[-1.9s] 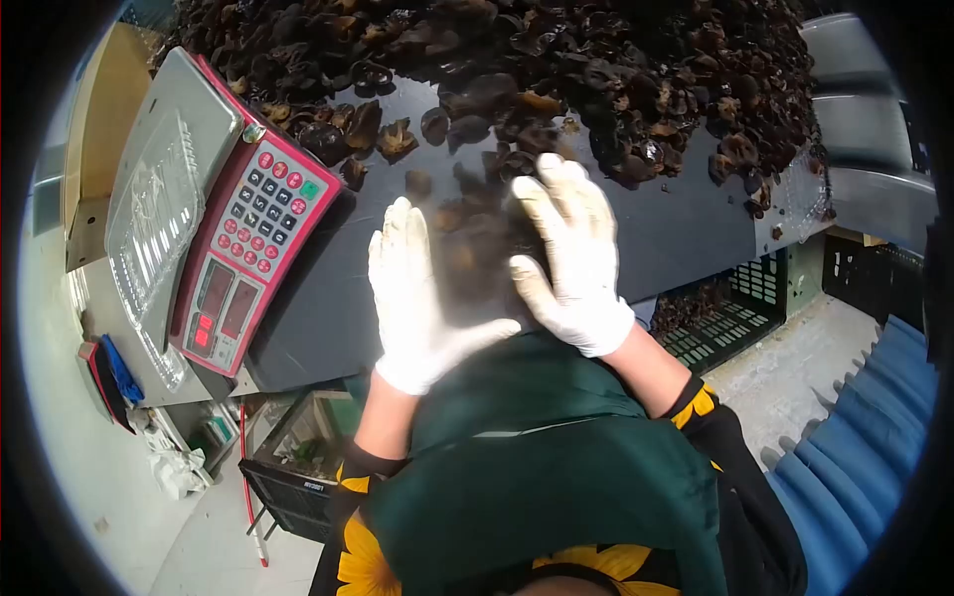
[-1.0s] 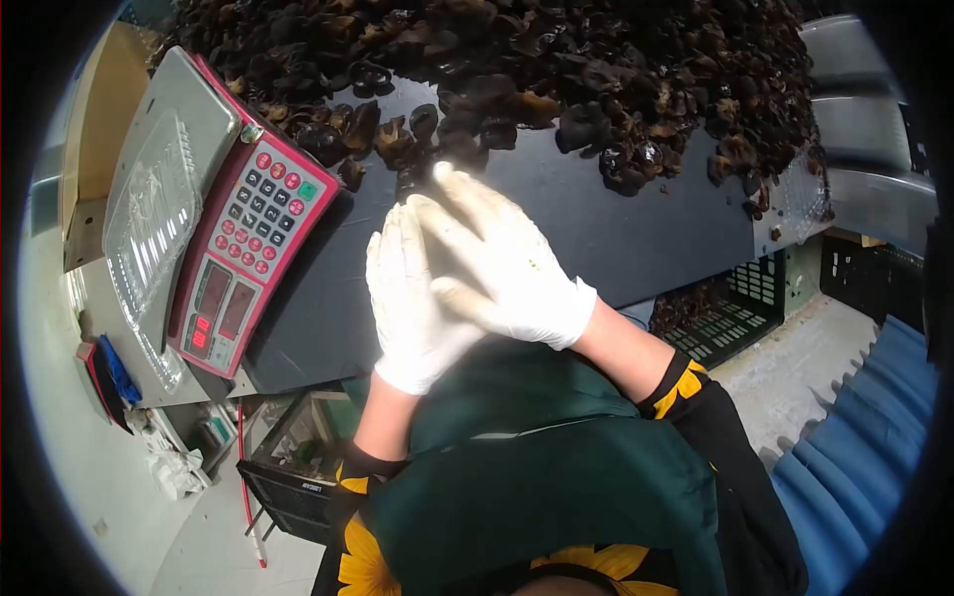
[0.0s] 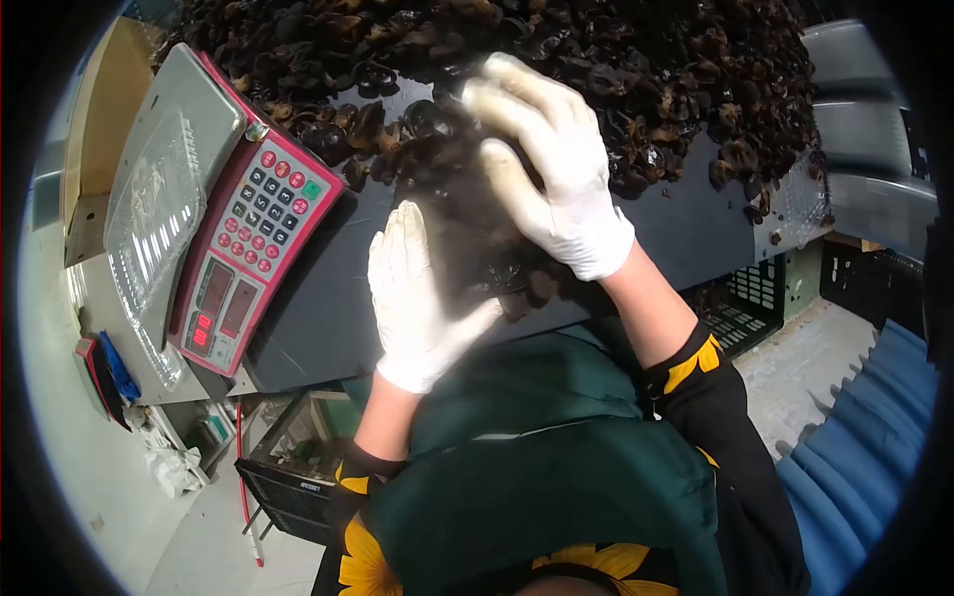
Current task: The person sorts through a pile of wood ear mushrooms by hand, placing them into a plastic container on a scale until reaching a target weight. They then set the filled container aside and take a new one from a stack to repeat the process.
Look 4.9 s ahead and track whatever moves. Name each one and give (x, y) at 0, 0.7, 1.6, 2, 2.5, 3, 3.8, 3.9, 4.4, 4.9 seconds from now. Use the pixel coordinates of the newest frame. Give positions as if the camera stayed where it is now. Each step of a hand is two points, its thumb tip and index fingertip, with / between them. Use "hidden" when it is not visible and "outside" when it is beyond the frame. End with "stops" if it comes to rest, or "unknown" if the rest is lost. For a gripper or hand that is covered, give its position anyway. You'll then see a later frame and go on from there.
handful of wood ear mushrooms: (470, 223) (453, 234) (433, 148) (139, 222) (137, 212) (149, 215) (166, 215) (166, 215) (168, 212) (153, 223)
left hand: (500, 297)/(421, 206) (489, 292)/(389, 202) (422, 179)/(380, 99) (147, 255)/(106, 195) (136, 234)/(109, 190) (144, 245)/(119, 216) (135, 303)/(117, 289) (138, 300)/(118, 288) (158, 248)/(112, 217) (150, 265)/(117, 241)
right hand: (485, 153)/(482, 98) (450, 225)/(424, 156) (453, 152)/(389, 98) (123, 238)/(99, 197) (138, 210)/(96, 178) (139, 192)/(98, 181) (268, 75)/(250, 52) (238, 84)/(218, 59) (162, 215)/(125, 184) (135, 208)/(101, 185)

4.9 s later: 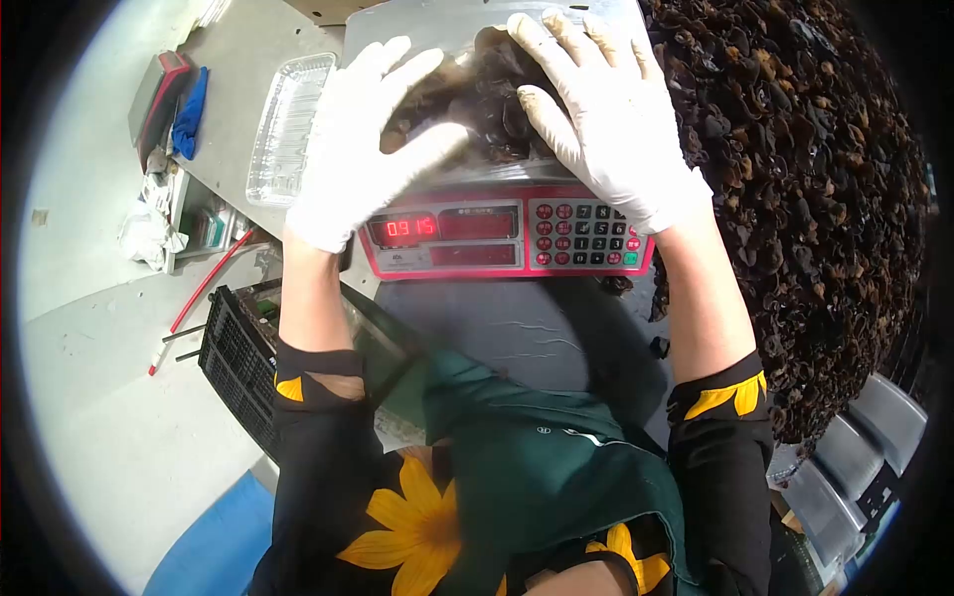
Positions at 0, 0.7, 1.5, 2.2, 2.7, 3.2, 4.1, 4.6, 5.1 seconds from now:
clear plastic tray: (492, 116) (497, 111) (497, 99) (494, 104) (422, 168) (409, 216) outside outside outside
handful of wood ear mushrooms: (484, 101) (498, 98) (498, 99) (488, 99) (431, 158) (418, 207) outside outside outside
left hand: (446, 132)/(435, 64) (458, 131)/(460, 66) (361, 184)/(385, 192) (347, 176)/(367, 193) (272, 204)/(286, 221) (261, 179)/(272, 197) (301, 160)/(299, 152) (305, 171)/(307, 175) (305, 166)/(303, 172)
right hand: (538, 98)/(534, 23) (548, 71)/(555, 5) outside (609, 65)/(619, 62) (562, 163)/(572, 157) (516, 291)/(543, 275) outside (791, 142)/(773, 120) (804, 360)/(797, 336)

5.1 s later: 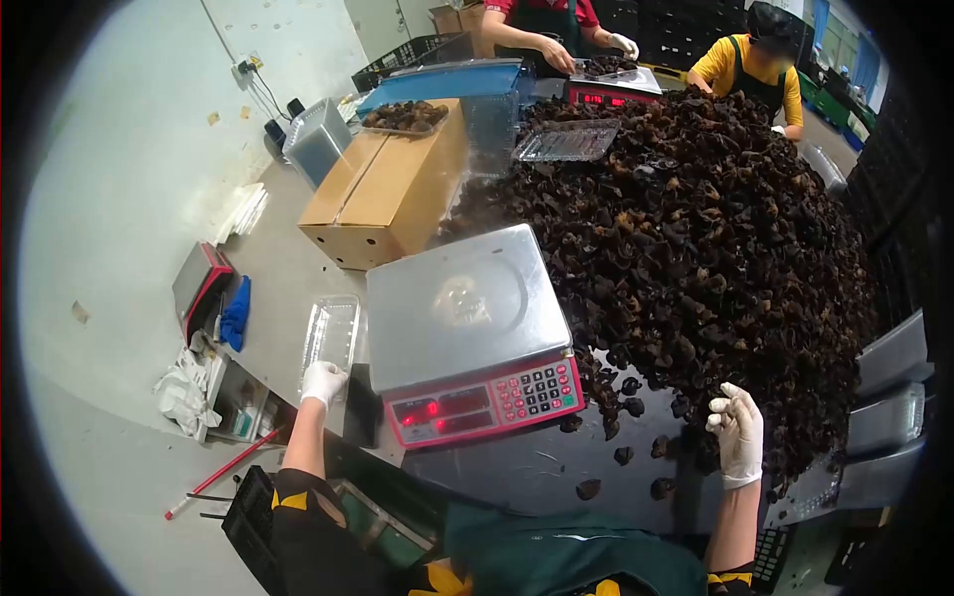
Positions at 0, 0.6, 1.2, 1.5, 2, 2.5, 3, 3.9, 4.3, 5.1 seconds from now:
clear plastic tray: (329, 340) (341, 343) (494, 318) stops
left hand: (340, 374)/(339, 379) (298, 328)/(290, 334) (551, 456)/(562, 434) (626, 480)/(641, 460) (618, 480)/(625, 432) (634, 467)/(641, 421) (632, 467)/(641, 419) (632, 464)/(645, 427) stops
right hand: (737, 397)/(726, 386) (754, 415)/(743, 403) (771, 449)/(781, 430) (673, 483)/(688, 452) (723, 429)/(746, 402) (748, 458)/(749, 445) (666, 486)/(663, 459) (713, 427)/(707, 425) (712, 428)/(706, 424) (752, 501)/(755, 483)

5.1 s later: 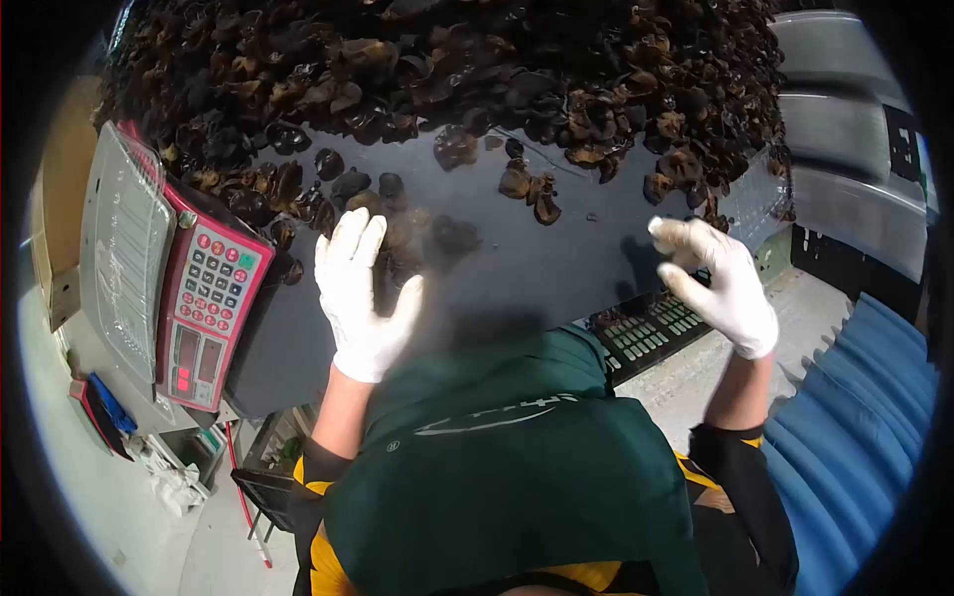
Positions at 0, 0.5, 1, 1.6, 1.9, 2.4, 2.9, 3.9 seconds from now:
handful of wood ear mushrooms: (417, 241) (417, 241) (417, 241) (417, 241) (417, 241) (421, 241) (386, 270) (394, 270)
left hand: (407, 278)/(381, 219) (402, 281)/(372, 222) (402, 277)/(377, 219) (395, 281)/(359, 222) (400, 279)/(363, 220) (396, 278)/(365, 219) (385, 275)/(341, 223) (370, 271)/(350, 229)
right hand: (663, 270)/(658, 233) (582, 162)/(584, 127) (696, 280)/(691, 245) (594, 179)/(570, 150) (568, 175)/(564, 132) (481, 161)/(476, 109) (352, 212)/(334, 189) (381, 182)/(362, 156)

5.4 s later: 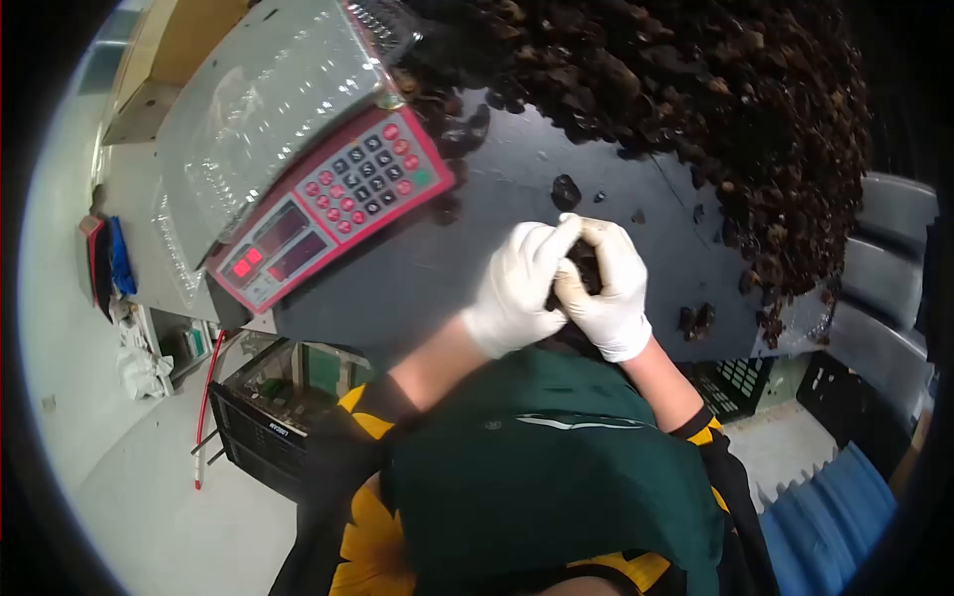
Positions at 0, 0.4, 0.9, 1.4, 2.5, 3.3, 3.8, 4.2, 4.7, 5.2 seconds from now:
handful of wood ear mushrooms: (581, 271) (548, 227) (532, 197) (528, 196) (246, 72) (288, 119) stops
small clump of wood ear mushrooms: hidden hidden hidden hidden (551, 290) (551, 290) (551, 290) (569, 298) (560, 299) (568, 288)
left hand: (561, 291)/(574, 220) (539, 221)/(539, 169) (492, 198)/(481, 138) (413, 160)/(476, 133) (242, 81)/(234, 63) (482, 316)/(484, 249) (532, 345)/(521, 256) (572, 339)/(589, 258) (557, 332)/(576, 274) (554, 299)/(578, 277)
right hand: (556, 266)/(568, 222) (575, 168)/(531, 178) (589, 148)/(530, 129) (586, 142)/(529, 128) (237, 64)/(244, 55) (572, 157)/(557, 133) (709, 277)/(699, 250) (643, 312)/(651, 282) (573, 295)/(575, 249) (634, 282)/(639, 257)

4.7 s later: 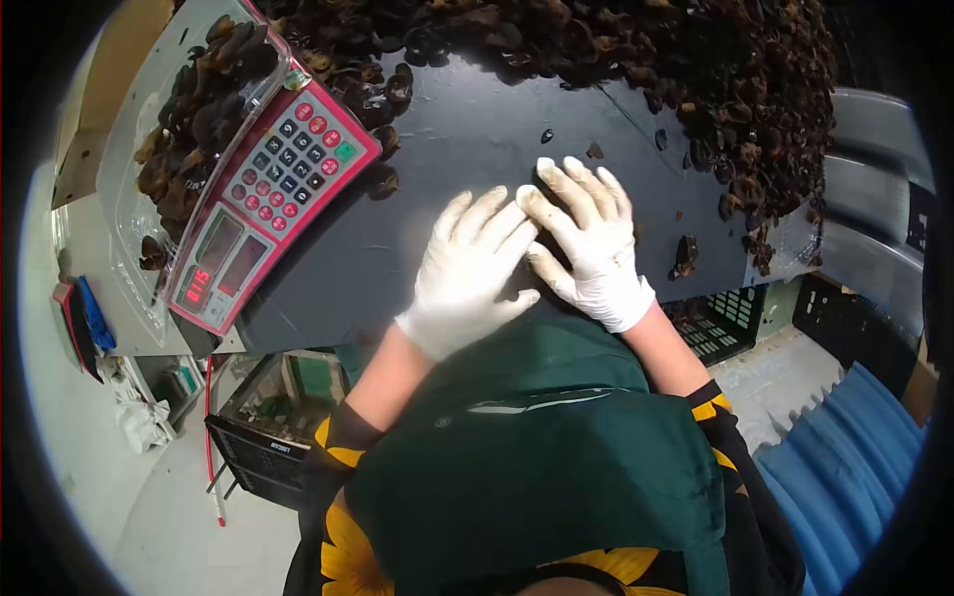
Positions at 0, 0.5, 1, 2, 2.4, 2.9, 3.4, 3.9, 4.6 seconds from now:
small clump of wood ear mushrooms: (529, 256) (536, 243) (518, 210) (196, 189) hidden hidden hidden hidden hidden
few wood ear mushroom pieces: hidden hidden hidden hidden (366, 189) (366, 189) (388, 193) (389, 95) (227, 64)
left hand: (528, 291)/(535, 223) (517, 256)/(538, 226) (515, 232)/(517, 201) (149, 213)/(117, 180) (92, 328)/(85, 306) (119, 314)/(107, 294) (152, 276)/(129, 254) (133, 305)/(111, 282) (137, 302)/(115, 282)
right hand: (537, 247)/(529, 195) (603, 222)/(603, 194) (627, 187)/(628, 176) (143, 187)/(113, 178) outside (483, 101)/(461, 92) (370, 200)/(377, 173) (370, 108)/(390, 53) (185, 100)/(196, 67)

